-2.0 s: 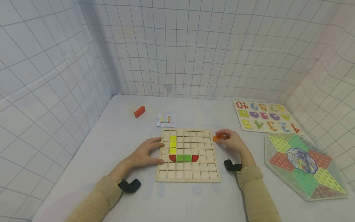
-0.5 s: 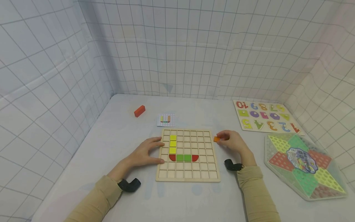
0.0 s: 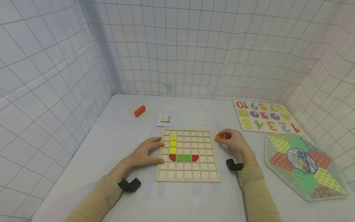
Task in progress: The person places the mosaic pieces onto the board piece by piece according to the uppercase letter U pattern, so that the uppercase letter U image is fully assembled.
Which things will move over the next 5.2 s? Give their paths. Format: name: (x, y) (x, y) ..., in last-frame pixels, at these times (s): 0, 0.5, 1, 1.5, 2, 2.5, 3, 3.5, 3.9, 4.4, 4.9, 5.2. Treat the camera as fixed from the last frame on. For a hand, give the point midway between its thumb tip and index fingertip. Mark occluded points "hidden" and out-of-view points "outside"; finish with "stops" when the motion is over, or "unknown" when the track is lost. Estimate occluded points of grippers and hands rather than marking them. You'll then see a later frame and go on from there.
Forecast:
orange square mosaic tile: (218, 138) (216, 135) (209, 136) (201, 140) (197, 146) (195, 149) stops
right hand: (213, 138) (210, 136) (204, 136) (196, 140) (191, 146) (189, 149) (189, 150) (189, 149) (195, 143) (208, 130) (215, 129) (215, 130)

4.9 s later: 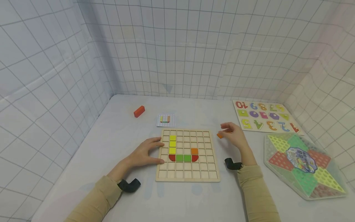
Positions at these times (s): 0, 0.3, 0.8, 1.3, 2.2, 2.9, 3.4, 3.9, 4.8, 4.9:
orange square mosaic tile: (220, 135) (220, 135) (220, 135) (220, 135) (220, 135) (220, 135) (220, 135) (218, 133) (201, 134) (199, 135)
right hand: (215, 129) (215, 130) (215, 132) (215, 133) (216, 135) (215, 135) (215, 135) (213, 133) (197, 134) (194, 135)

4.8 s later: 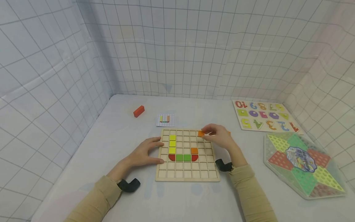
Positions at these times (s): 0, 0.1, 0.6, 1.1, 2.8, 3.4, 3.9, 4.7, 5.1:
orange square mosaic tile: (201, 134) (199, 135) (195, 141) (194, 144) stops
right hand: (196, 134) (194, 135) (189, 141) (188, 143) (206, 126) (215, 123) (217, 124) (220, 126) (221, 127)

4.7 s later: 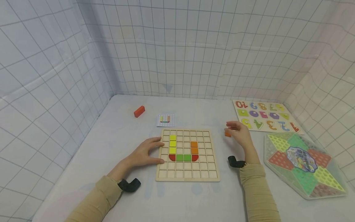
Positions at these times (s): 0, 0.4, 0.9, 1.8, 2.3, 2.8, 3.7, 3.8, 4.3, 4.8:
orange square mosaic tile: (227, 134) (227, 134) (227, 134) (228, 134) (227, 134) (225, 134) (206, 129) (205, 129) (197, 134) (194, 138)
right hand: (220, 126) (221, 127) (221, 128) (222, 132) (223, 134) (220, 133) (201, 128) (199, 129) (191, 134) (189, 136)

